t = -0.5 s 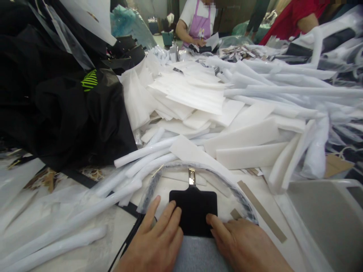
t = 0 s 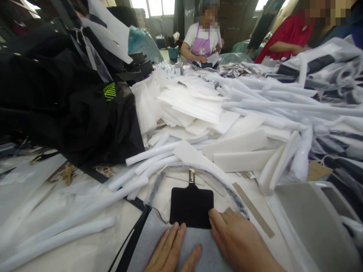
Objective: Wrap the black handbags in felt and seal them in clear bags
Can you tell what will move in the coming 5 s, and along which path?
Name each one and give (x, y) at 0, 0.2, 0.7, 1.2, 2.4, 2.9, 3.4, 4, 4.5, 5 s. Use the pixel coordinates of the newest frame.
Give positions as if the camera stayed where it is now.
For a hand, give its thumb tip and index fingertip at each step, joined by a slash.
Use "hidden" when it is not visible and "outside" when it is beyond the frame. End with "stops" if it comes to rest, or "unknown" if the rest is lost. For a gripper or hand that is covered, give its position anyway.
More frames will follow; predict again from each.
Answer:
black handbag: (190, 248) (189, 258) outside outside outside outside outside outside outside outside
thin translucent felt sheet: (190, 251) (196, 263) outside outside outside outside outside outside outside outside
white rectangular foam pad: (271, 168) (271, 168) (271, 168) (271, 168) (271, 168) (271, 168) (271, 168) (271, 168) (275, 160) (257, 160)
right hand: (218, 221)/(214, 227) (212, 210)/(208, 204) (192, 211)/(188, 208) outside outside outside outside (235, 256)/(228, 230) (266, 166)/(273, 159) (353, 259)/(312, 197)

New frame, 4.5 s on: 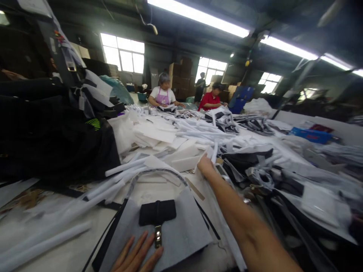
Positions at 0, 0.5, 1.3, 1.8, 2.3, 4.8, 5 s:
black handbag: (158, 230) (158, 231) (160, 233) (159, 238) hidden (147, 194) (156, 204)
thin translucent felt sheet: (164, 234) (165, 235) (183, 210) (187, 211) hidden (133, 184) (118, 210)
white rectangular foam pad: (201, 159) (178, 149) (159, 237) (157, 240) (157, 239) (135, 185) (141, 193)
white foam tube: (214, 153) (214, 153) (214, 153) (214, 153) (214, 153) (215, 147) (218, 145)
left hand: (150, 269)/(162, 250) (152, 269)/(164, 249) outside/(160, 258) outside unknown
right hand: (196, 162)/(200, 158) (199, 168)/(189, 154) (176, 250)/(152, 241) (174, 256)/(154, 241) (181, 263)/(171, 258) (212, 141)/(211, 142) (215, 151)/(213, 147)

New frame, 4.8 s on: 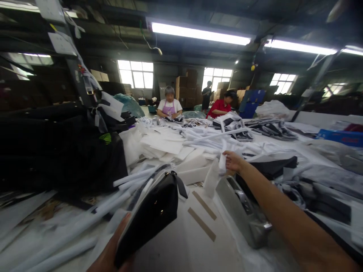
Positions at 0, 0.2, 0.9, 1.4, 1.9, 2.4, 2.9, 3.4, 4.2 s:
black handbag: (150, 212) (159, 224) (163, 253) (165, 259) (163, 251) (162, 253) (162, 258) (162, 256) (160, 254)
thin translucent felt sheet: (136, 200) (119, 229) (191, 224) (193, 228) (193, 221) (192, 223) (182, 227) (187, 224) (191, 225)
white rectangular foam pad: (139, 200) (144, 210) (163, 250) (167, 250) (160, 248) (160, 252) (167, 255) (164, 252) (160, 255)
white foam tube: (223, 157) (225, 155) outside outside outside outside outside outside outside
left hand: (122, 244)/(123, 215) (129, 254)/(136, 223) outside/(170, 254) outside/(172, 252) outside/(170, 252) outside/(170, 256) outside/(170, 261) outside/(171, 260) outside/(182, 256)
right hand: (219, 150)/(218, 152) (222, 162)/(220, 158) outside outside outside outside/(223, 268) unknown

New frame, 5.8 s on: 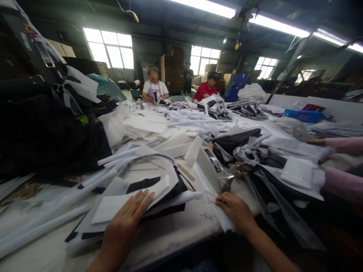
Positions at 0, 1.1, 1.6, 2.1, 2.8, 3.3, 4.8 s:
black handbag: (137, 204) (135, 197) (139, 198) (144, 200) (141, 215) (137, 215) (142, 218)
thin translucent felt sheet: (116, 190) (111, 188) (110, 191) (165, 180) (166, 187) (106, 206) (172, 193)
white rectangular foam pad: (132, 202) (122, 194) (136, 199) (143, 203) (138, 218) stops
white foam tube: (159, 209) (147, 197) (151, 211) (77, 240) (57, 265) (57, 271) (107, 258)
clear plastic strip: (218, 202) (169, 227) hidden hidden (159, 159) (159, 179) (194, 248)
left hand: (134, 218)/(152, 194) (132, 206)/(142, 181) (137, 209)/(155, 194) (155, 215)/(162, 201) (150, 233)/(159, 215) (150, 232)/(161, 215) (157, 234)/(170, 218)
right hand: (217, 201)/(216, 202) (166, 230)/(165, 199) unknown

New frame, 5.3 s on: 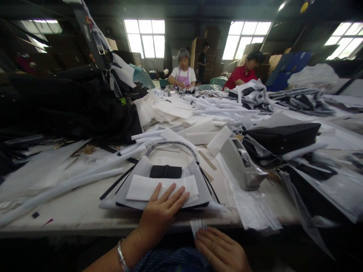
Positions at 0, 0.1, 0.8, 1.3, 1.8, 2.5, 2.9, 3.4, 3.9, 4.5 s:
thin translucent felt sheet: (192, 173) (191, 173) (139, 173) (140, 173) stops
white foam tube: (136, 209) (135, 209) (108, 204) (109, 204) (109, 203) (110, 201) (108, 203) (148, 213) (145, 212) (145, 212)
clear plastic strip: (199, 229) (197, 229) (185, 187) (188, 185) (190, 188) (192, 186) (191, 186) (190, 189) stops
piece of clear tape: hidden hidden hidden hidden hidden hidden hidden hidden (256, 161) (264, 180)
left hand: (177, 205)/(189, 195) (177, 205)/(189, 195) (183, 206)/(189, 195) (181, 203)/(187, 195) (184, 208)/(187, 200) (178, 209)/(189, 200) (175, 215)/(190, 200) (184, 218)/(192, 200) (185, 218)/(192, 201) (182, 215)/(192, 200)
right hand: (211, 254)/(196, 247) (210, 256)/(195, 250) (193, 198)/(185, 197) (187, 190)/(189, 195) (187, 190)/(188, 194) (186, 190)/(188, 184) (189, 181)/(190, 179) (262, 162)/(261, 166) (258, 157)/(259, 162) (267, 180)/(265, 182)

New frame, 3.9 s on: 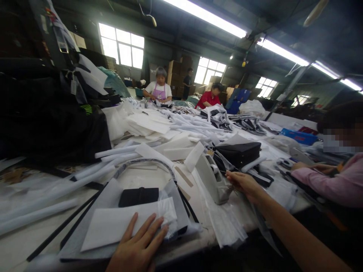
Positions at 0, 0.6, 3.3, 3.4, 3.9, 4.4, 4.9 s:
thin translucent felt sheet: (108, 201) (108, 201) (105, 209) (106, 207) (107, 208) (105, 203) (105, 203)
white foam tube: (108, 261) (107, 263) (50, 267) (47, 269) (46, 270) (44, 266) (44, 269)
clear plastic strip: (167, 213) (168, 214) (169, 221) (169, 220) (169, 218) (167, 214) (169, 219)
piece of clear tape: (225, 175) (231, 192) (163, 210) (164, 210) (164, 205) (163, 202) (163, 206)
left hand: (161, 253)/(170, 228) (159, 250)/(170, 228) (158, 242)/(165, 227) (160, 240)/(164, 229) (163, 238)/(165, 229) (151, 234)/(165, 227) (150, 249)/(166, 225)
right hand: (226, 172)/(227, 176) (234, 192)/(233, 194) (166, 216)/(168, 207) (165, 214)/(168, 206) (165, 213)/(169, 195) (160, 195)/(167, 190) (166, 217)/(163, 197)

